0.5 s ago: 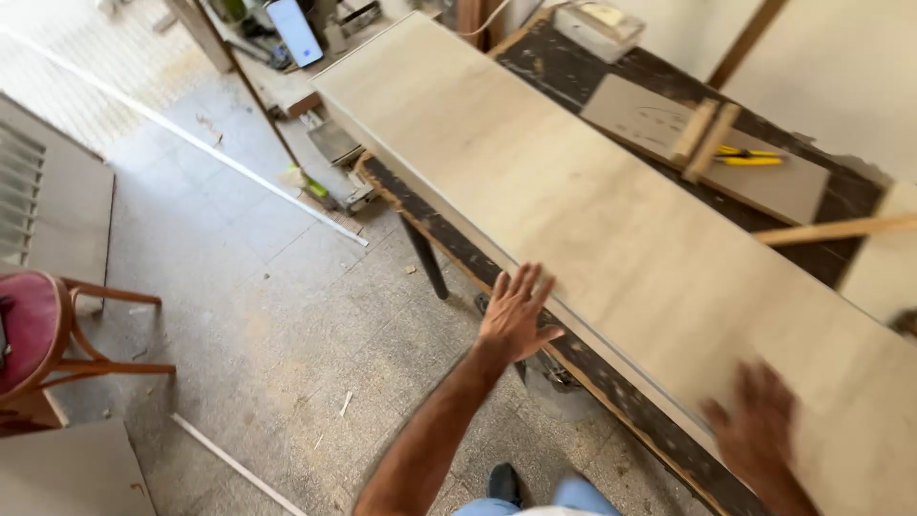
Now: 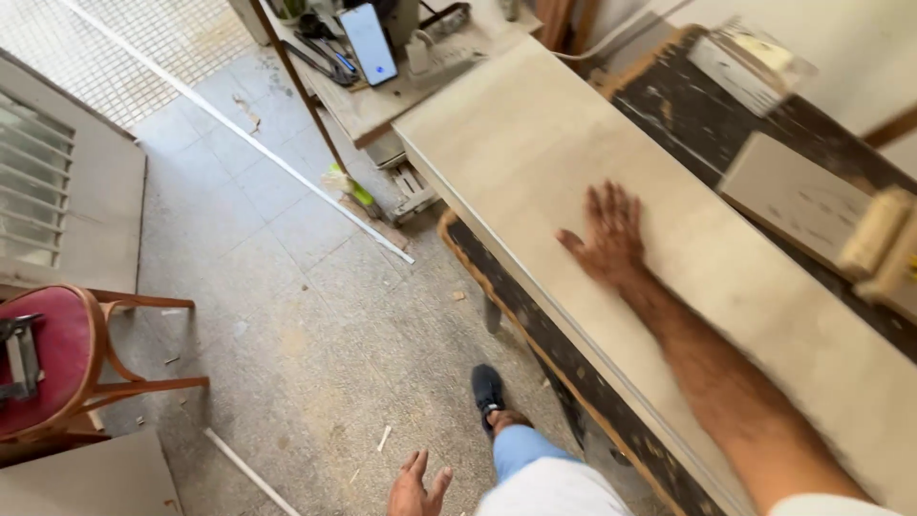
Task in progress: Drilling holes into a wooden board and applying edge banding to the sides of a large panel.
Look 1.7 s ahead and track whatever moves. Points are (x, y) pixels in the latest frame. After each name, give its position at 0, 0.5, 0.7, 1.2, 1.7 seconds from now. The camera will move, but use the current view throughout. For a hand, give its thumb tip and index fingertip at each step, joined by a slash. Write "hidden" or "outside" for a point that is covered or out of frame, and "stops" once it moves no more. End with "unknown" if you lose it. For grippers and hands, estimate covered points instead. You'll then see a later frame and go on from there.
left hand: (454, 462)/(428, 449) (362, 342)/(361, 333) (349, 297)/(353, 287) (296, 237)/(296, 233) (316, 225)/(319, 221)
right hand: (560, 232)/(591, 188) (431, 197)/(429, 155) (413, 183)/(408, 139) (375, 165)/(387, 120) (400, 199)/(446, 151)

